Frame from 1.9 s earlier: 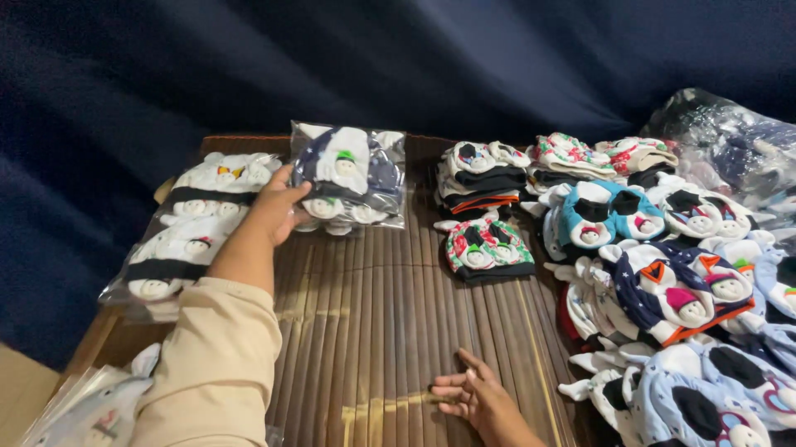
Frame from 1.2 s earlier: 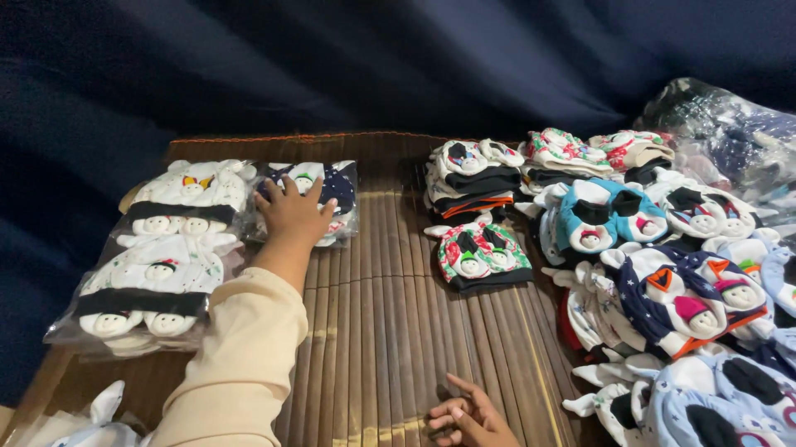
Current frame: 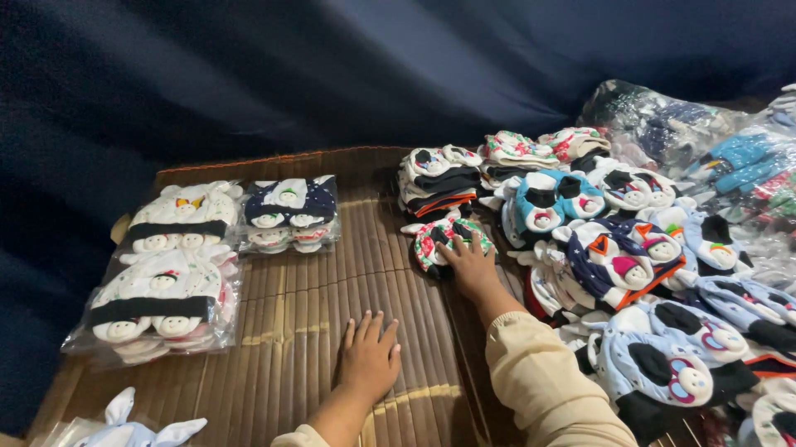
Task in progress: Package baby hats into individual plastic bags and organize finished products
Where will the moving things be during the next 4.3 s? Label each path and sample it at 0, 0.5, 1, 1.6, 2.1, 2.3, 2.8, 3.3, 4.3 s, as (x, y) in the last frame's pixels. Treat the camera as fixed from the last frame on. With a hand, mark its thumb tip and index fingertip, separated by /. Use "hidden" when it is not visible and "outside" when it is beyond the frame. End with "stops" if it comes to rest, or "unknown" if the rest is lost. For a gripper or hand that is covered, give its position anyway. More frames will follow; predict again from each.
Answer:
red-green patterned baby hat: (450, 243) (413, 286) (397, 390) (400, 420) stops
red-green baby bootie: (469, 237) (435, 284) (426, 380) (429, 397) (489, 358) (470, 378) (476, 378) stops
red-green baby bootie: (434, 248) (396, 291) (373, 395) (372, 419) (304, 400) (324, 416) stops
left hand: (396, 347)/(394, 321) (393, 349)/(385, 315) (394, 443)/(397, 390) outside/(384, 427) (305, 422)/(299, 387) outside/(340, 409) (344, 439)/(336, 401) (403, 408)/(385, 369) outside/(407, 401)
right hand: (455, 264)/(439, 242) (415, 315)/(401, 281) (412, 431)/(396, 400) outside/(413, 421) (505, 385)/(501, 359) (476, 420)/(451, 401) outside/(425, 426) outside (431, 401)/(421, 386)

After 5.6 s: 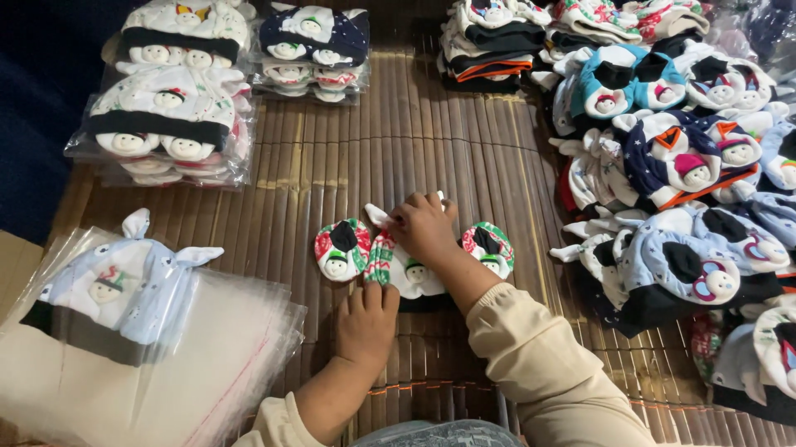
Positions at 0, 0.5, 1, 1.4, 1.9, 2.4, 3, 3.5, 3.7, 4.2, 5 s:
red-green patterned baby hat: (413, 263) (411, 263) (417, 262) (417, 262) (417, 262) (421, 260) (418, 259) (423, 254) stops
red-green baby bootie: (489, 250) (489, 250) (489, 250) (486, 255) (489, 257) (502, 246) (437, 292) (442, 294) (443, 295) (448, 296) (448, 302)
left hand: (384, 299)/(384, 287) (394, 301)/(394, 288) (401, 299)/(407, 286) (414, 295)/(423, 275) (417, 290)/(426, 274) (416, 268)/(421, 261) (412, 264)/(415, 253) (423, 264)/(426, 254) (427, 267)/(432, 257) (419, 279)/(425, 269) (411, 285)/(413, 280)
right hand: (386, 227)/(397, 218) (390, 221)/(393, 205) (408, 274)/(403, 243) (477, 303)/(474, 257) (489, 290)/(480, 255) (507, 273)/(513, 238) (420, 326)/(405, 306) (433, 311)/(431, 294) (439, 296)/(439, 281) (464, 298)/(456, 285) (458, 304)/(449, 297)

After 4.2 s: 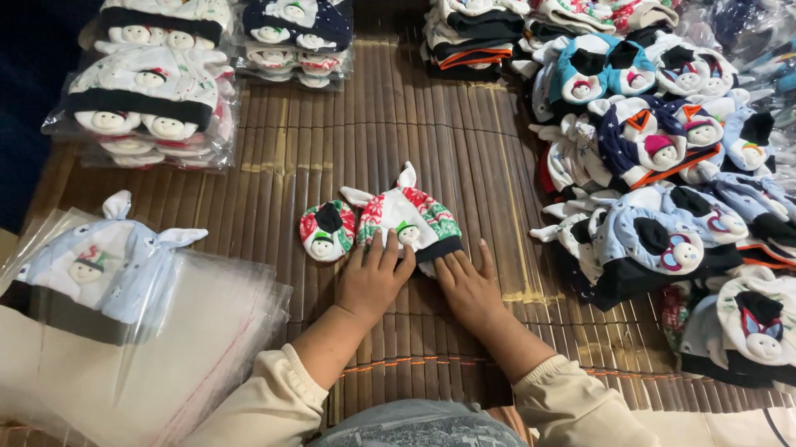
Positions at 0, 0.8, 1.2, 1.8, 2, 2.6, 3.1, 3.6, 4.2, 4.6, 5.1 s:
red-green baby bootie: (327, 231) (327, 231) (327, 231) (327, 231) (327, 231) (327, 231) (327, 231) (326, 225) (434, 224) (448, 240) (394, 255)
left hand: (401, 251)/(407, 243) (394, 259)/(396, 254) (397, 258)/(397, 255) (386, 259)/(390, 256) (381, 258)/(382, 260) (378, 264)/(385, 247) (371, 255)/(372, 243) (373, 283)/(373, 272) (378, 270)/(387, 244) (386, 255)/(380, 255) (374, 244)/(374, 239)
right hand: (446, 272)/(438, 259) (440, 276)/(431, 270) (425, 277)/(421, 276) (454, 258)/(454, 242) (451, 252)/(453, 245) (417, 264)/(421, 224) (337, 279)/(341, 224) (331, 253)/(321, 222) (458, 232)/(446, 207) (459, 265)/(461, 231) (389, 287)/(377, 263)

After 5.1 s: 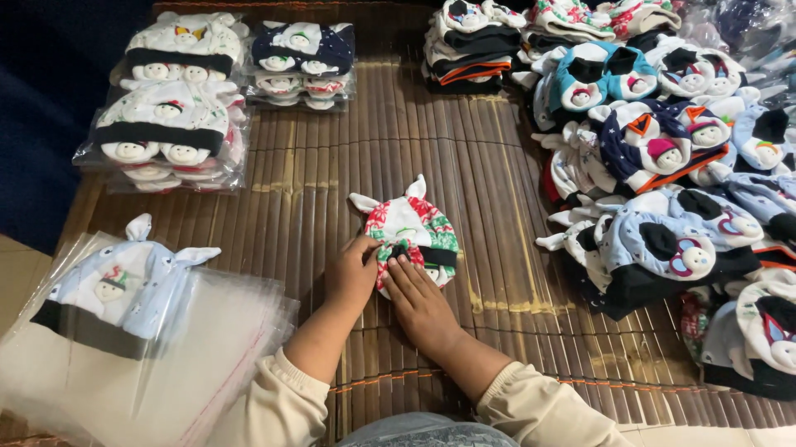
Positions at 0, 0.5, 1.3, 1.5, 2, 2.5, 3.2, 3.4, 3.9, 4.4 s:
red-green baby bootie: (397, 263) (392, 277) (384, 283) (382, 284) (390, 283) stops
left hand: (380, 252)/(379, 248) (385, 254)/(382, 249) (368, 272)/(379, 267) (368, 270)/(373, 262) (374, 276)/(366, 263) (370, 268)/(375, 262) (397, 238)/(396, 199) (398, 240)/(394, 199) (401, 236)/(393, 200) (389, 270)/(366, 232)
right hand: (393, 295)/(380, 271) (390, 288)/(382, 266) (393, 292)/(380, 273) (391, 295)/(379, 274) (443, 271)/(440, 259) (455, 268)/(457, 268) (403, 231)/(403, 202) (405, 236)/(408, 205) (408, 236)/(408, 206) (433, 257)/(438, 230)

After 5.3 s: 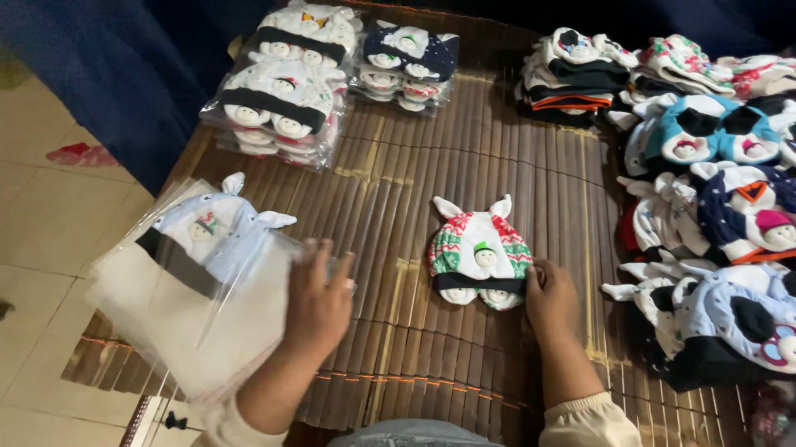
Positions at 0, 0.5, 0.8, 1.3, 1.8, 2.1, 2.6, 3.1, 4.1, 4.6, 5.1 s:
red-green patterned baby hat: (480, 251) (480, 251) (480, 251) (480, 251) (480, 251) (480, 251) (480, 251) (480, 251) (506, 254) (535, 261) (528, 255)
red-green baby bootie: (501, 298) (501, 298) (501, 298) (501, 298) (501, 298) (501, 298) (501, 298) (501, 298) (531, 297) (562, 300) hidden
red-green baby bootie: (458, 294) (458, 294) (458, 294) (458, 294) (458, 294) (458, 294) (458, 294) (469, 297) (488, 301) (528, 308) (541, 305)
clear plastic bag: hidden (250, 306) (251, 310) (265, 291) (290, 291) (312, 284) (361, 278) (384, 259) (394, 257) (413, 256) (413, 256)
left hand: (346, 281)/(351, 257) (190, 302)/(148, 287) (192, 305)/(140, 295) (216, 316)/(217, 307) (326, 322)/(303, 312) (302, 270)/(286, 247) (300, 267)/(271, 244) (414, 286)/(392, 255) (423, 304)/(443, 262) (471, 290)/(496, 270) (508, 291)/(515, 282)
right hand: (531, 271)/(534, 266) (542, 268)/(548, 261) (538, 263)/(546, 255) (443, 264)/(447, 243) (323, 276)/(336, 261) (340, 282)/(337, 275) (414, 280)/(409, 269) (441, 285)/(446, 288) (524, 272)/(547, 275) (549, 271)/(571, 262) (533, 278)/(563, 257)

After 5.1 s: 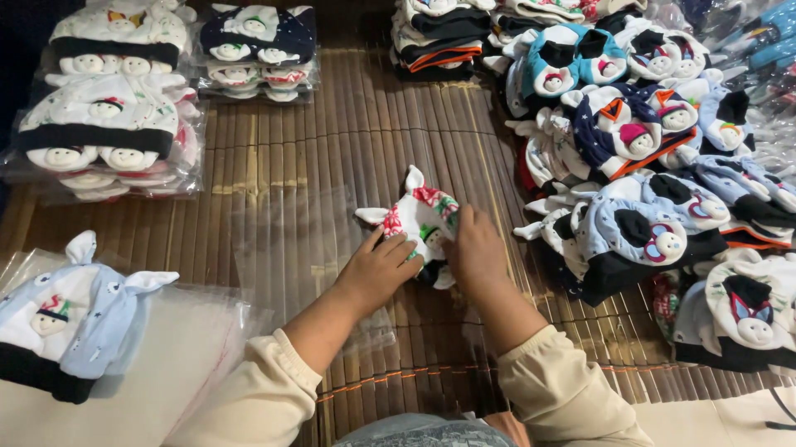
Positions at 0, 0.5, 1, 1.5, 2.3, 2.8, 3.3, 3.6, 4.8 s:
red-green patterned baby hat: (422, 230) (415, 221) (416, 227) (426, 224) (442, 272) (424, 300) (428, 271) (433, 255) (409, 269)
clear plastic bag: (305, 264) (305, 264) (306, 268) (311, 262) (330, 192) (336, 188) (344, 202) (344, 203) (332, 208)
left hand: (419, 267)/(424, 256) (411, 257)/(420, 246) (359, 330)/(350, 294) (336, 354)/(330, 319) (357, 247)/(349, 246) (350, 246)/(350, 237) (372, 259)/(370, 254) (379, 257)/(379, 250) (392, 258)/(396, 226)
right hand: (443, 244)/(464, 217) (412, 279)/(423, 230) (430, 270)/(426, 240) (439, 262)/(447, 231) (477, 310)/(478, 273) (471, 330)/(455, 289) (459, 304)/(457, 268) (453, 290)/(462, 256) (415, 314)/(425, 274)

